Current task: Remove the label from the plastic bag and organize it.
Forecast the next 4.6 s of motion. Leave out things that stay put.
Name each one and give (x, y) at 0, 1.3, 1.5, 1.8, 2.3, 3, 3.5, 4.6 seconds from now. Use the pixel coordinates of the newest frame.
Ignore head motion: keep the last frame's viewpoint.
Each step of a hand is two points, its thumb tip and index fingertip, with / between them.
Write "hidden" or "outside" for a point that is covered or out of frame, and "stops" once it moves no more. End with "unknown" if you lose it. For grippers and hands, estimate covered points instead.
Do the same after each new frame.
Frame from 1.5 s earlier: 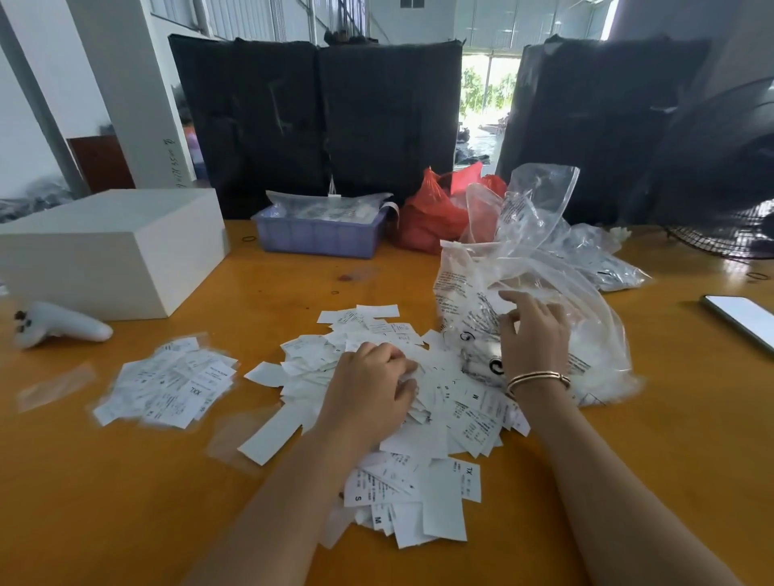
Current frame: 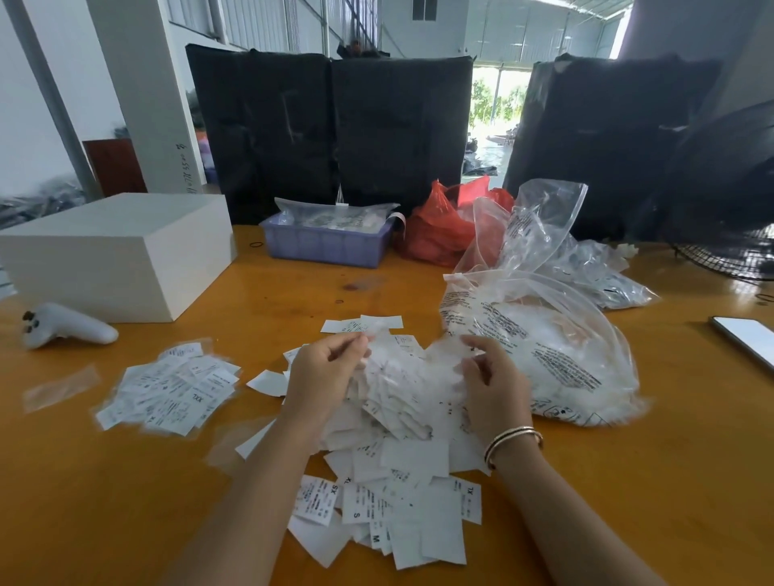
small clear plastic sleeve: (380, 354) (368, 364) (379, 352) (387, 369) (392, 374) (395, 360) (405, 368) (281, 346)
white printed label: (450, 354) (434, 372) (439, 354) (445, 338) (458, 337) (441, 349) (436, 361) (283, 345)
left hand: (363, 335)/(373, 328) (381, 338)/(380, 342) (397, 350)/(395, 342) (417, 360)/(423, 362) (424, 380)/(417, 367) (419, 368)/(414, 359) (411, 360)/(416, 359) (288, 336)/(291, 326)
right hand: (466, 356)/(457, 335) (434, 373)/(433, 372) (433, 368)/(436, 354) (441, 361)/(449, 357) (437, 356)/(449, 338) (415, 354)/(431, 339) (414, 361)/(427, 356) (451, 369)/(437, 356)

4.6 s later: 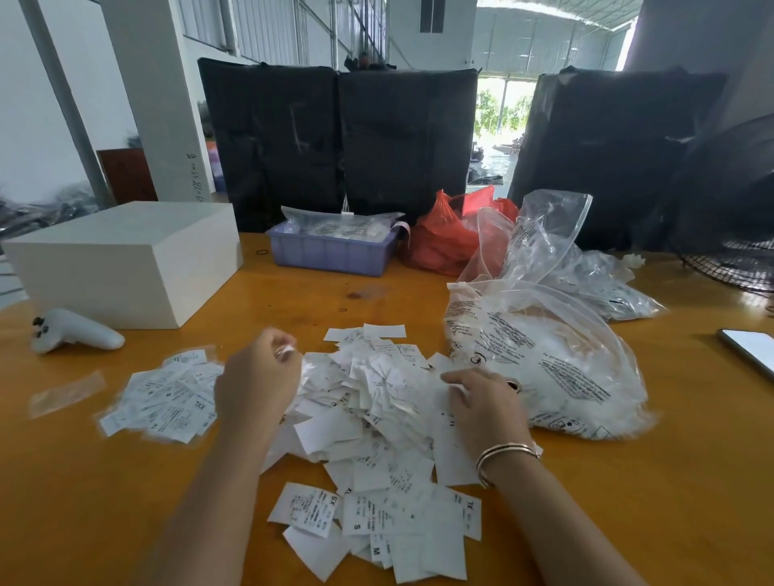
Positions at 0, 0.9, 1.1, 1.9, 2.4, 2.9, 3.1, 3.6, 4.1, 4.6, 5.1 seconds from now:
small clear plastic sleeve: (283, 355) (250, 416) stops
white printed label: (285, 354) (250, 416) stops
small clear plastic sleeve: hidden (410, 387) (403, 366) (364, 356) (361, 356) (357, 352) (361, 353) (387, 363) (395, 369) stops
white printed label: hidden hidden hidden hidden hidden (395, 418) (407, 374) (435, 354) (453, 358) (442, 363) (426, 366)
left hand: (290, 344)/(293, 334) (420, 369)/(421, 365) (401, 362)/(392, 368) (357, 350)/(357, 337) (363, 352)/(354, 340) (360, 340)/(367, 331) (364, 340)/(372, 333) (398, 372)/(402, 343) (403, 376)/(409, 357) (396, 360)/(404, 350) (400, 361)/(402, 357)
right hand: (453, 380)/(439, 366) (423, 369)/(403, 375) (430, 360)/(410, 360) (404, 388)/(392, 382) (374, 402)/(380, 400) (364, 402)/(366, 405) (413, 358)/(408, 359) (431, 366)/(451, 328) (421, 359)/(424, 361) (408, 370)/(411, 362) (420, 362)/(416, 367)

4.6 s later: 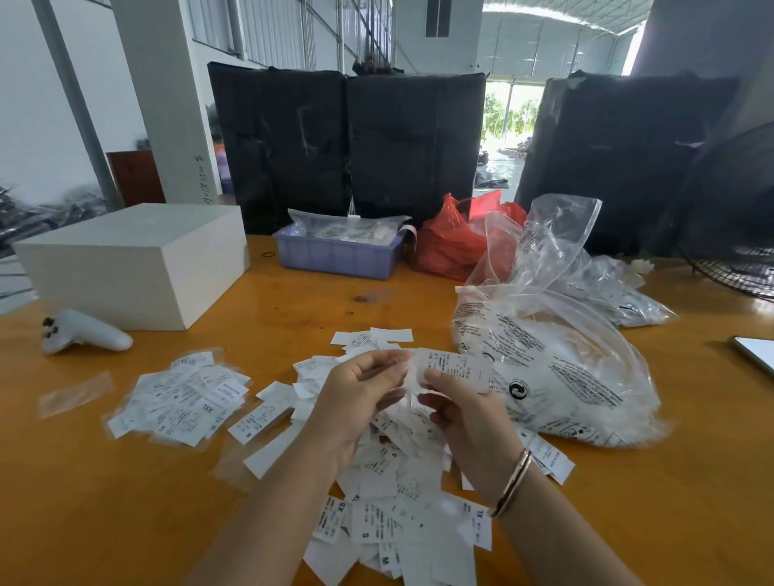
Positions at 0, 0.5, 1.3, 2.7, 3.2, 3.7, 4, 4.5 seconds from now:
small clear plastic sleeve: (405, 367) (405, 371) (396, 387) (256, 420) stops
white printed label: (453, 370) (437, 372) (396, 387) (256, 420) stops
small clear plastic sleeve: hidden hidden hidden (418, 375) (366, 378) (357, 377) (377, 368) (389, 381)
white printed label: hidden hidden hidden hidden hidden (393, 407) (419, 390) (453, 376)
left hand: (405, 365)/(414, 355) (409, 366)/(411, 362) (409, 362)/(407, 356) (416, 375)/(431, 358) (365, 339)/(360, 364) (337, 367)/(359, 369) (364, 354)/(376, 362) (391, 363)/(399, 367)
right hand: (418, 376)/(420, 367) (429, 367)/(425, 373) (416, 379)/(409, 385) (419, 383)/(403, 406) (376, 418)/(380, 398) (396, 413)/(405, 431) (437, 369)/(432, 372) (470, 350)/(463, 342)

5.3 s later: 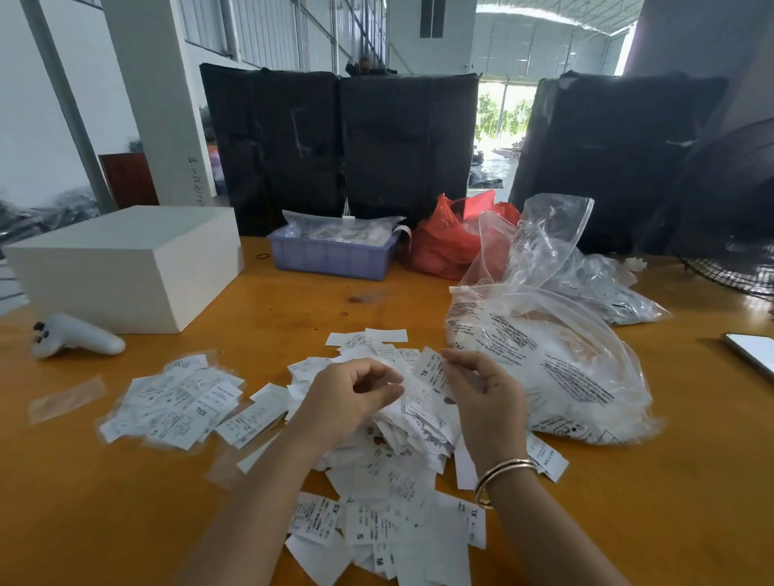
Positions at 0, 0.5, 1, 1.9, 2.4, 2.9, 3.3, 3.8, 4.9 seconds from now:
small clear plastic sleeve: (389, 389) (399, 398) (389, 385) (248, 415) stops
white printed label: (432, 372) (411, 401) (389, 385) (248, 415) stops
small clear plastic sleeve: hidden hidden hidden hidden (547, 328) (404, 401) (364, 359) (360, 353) (402, 363)
white printed label: hidden hidden hidden hidden hidden hidden hidden (400, 421) (441, 355)
left hand: (405, 384)/(403, 378) (409, 386)/(412, 388) (404, 377)/(404, 383) (339, 360)/(335, 340) (390, 366)/(398, 356) (418, 401)/(423, 379) (345, 337)/(354, 348) (353, 346)/(354, 340) (400, 359)/(404, 348)
right hand: (443, 365)/(439, 351) (417, 388)/(403, 377) (410, 390)/(414, 367) (546, 360)/(542, 364) (542, 317)/(541, 324) (399, 410)/(401, 419) (380, 409)/(388, 400) (378, 412)/(388, 421) (428, 360)/(424, 368)

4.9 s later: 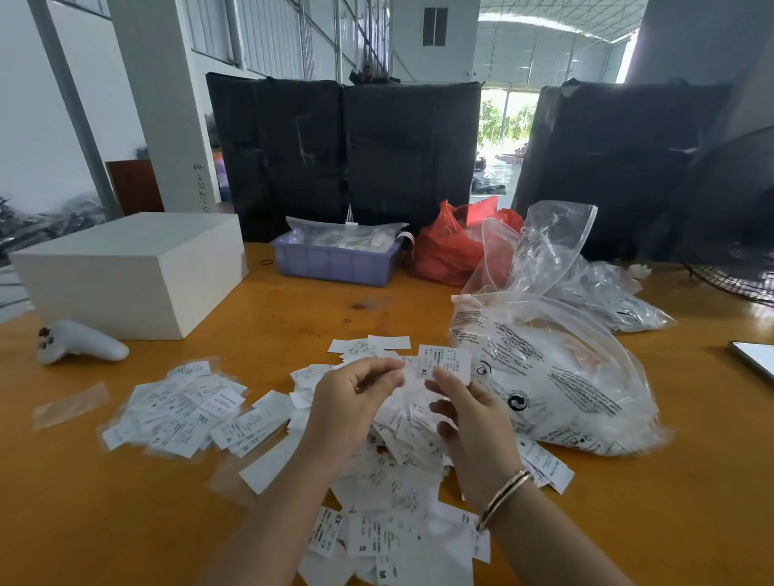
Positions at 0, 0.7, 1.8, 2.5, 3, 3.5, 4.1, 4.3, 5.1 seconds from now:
small clear plastic sleeve: (405, 372) (400, 376) (280, 368) (258, 423) stops
white printed label: (444, 364) (426, 376) (280, 368) (258, 423) stops
left hand: (402, 367)/(407, 356) (399, 363)/(403, 353) (289, 355)/(280, 345) (389, 391)/(400, 386) (410, 406)/(420, 396) (378, 380)/(365, 359) (370, 375)/(365, 370) (371, 374)/(368, 369) (431, 411)/(433, 381)
right hand: (431, 368)/(427, 376) (416, 381)/(416, 391) (439, 405)/(453, 374) (455, 385)/(441, 382) (574, 350)/(561, 334) (422, 400)/(410, 383) (560, 379)/(549, 383) (543, 371)/(537, 369) (422, 399)/(415, 425)

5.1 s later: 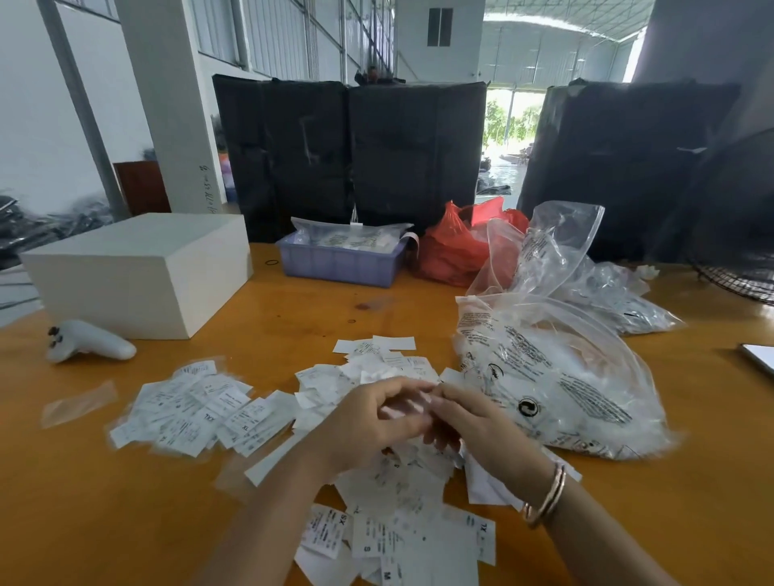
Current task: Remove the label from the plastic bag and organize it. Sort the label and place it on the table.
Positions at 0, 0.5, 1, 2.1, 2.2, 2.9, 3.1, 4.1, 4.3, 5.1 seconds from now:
small clear plastic sleeve: (411, 405) (375, 360) (380, 365) (407, 378) (410, 382) (407, 391) (413, 398) (409, 389) (414, 388) hidden
white printed label: hidden hidden (453, 426) (432, 389) (432, 395) (474, 369) (479, 360) (426, 386) (417, 387) hidden
left hand: (436, 412)/(439, 382) (371, 362)/(384, 362) (374, 365)/(378, 356) (425, 393)/(417, 370) (422, 390)/(419, 383) (419, 390)/(417, 394) (426, 400)/(424, 399) (413, 378)/(417, 374) (415, 380)/(418, 378) (292, 374)/(274, 350)
right hand: (427, 400)/(421, 426) (413, 441)/(409, 418) (425, 420)/(431, 427) (437, 383)/(429, 380) (439, 381)/(431, 374) (471, 377)/(476, 348) (474, 369)/(471, 360) (445, 384)/(443, 377) (431, 391)/(429, 395) (560, 375)/(551, 374)

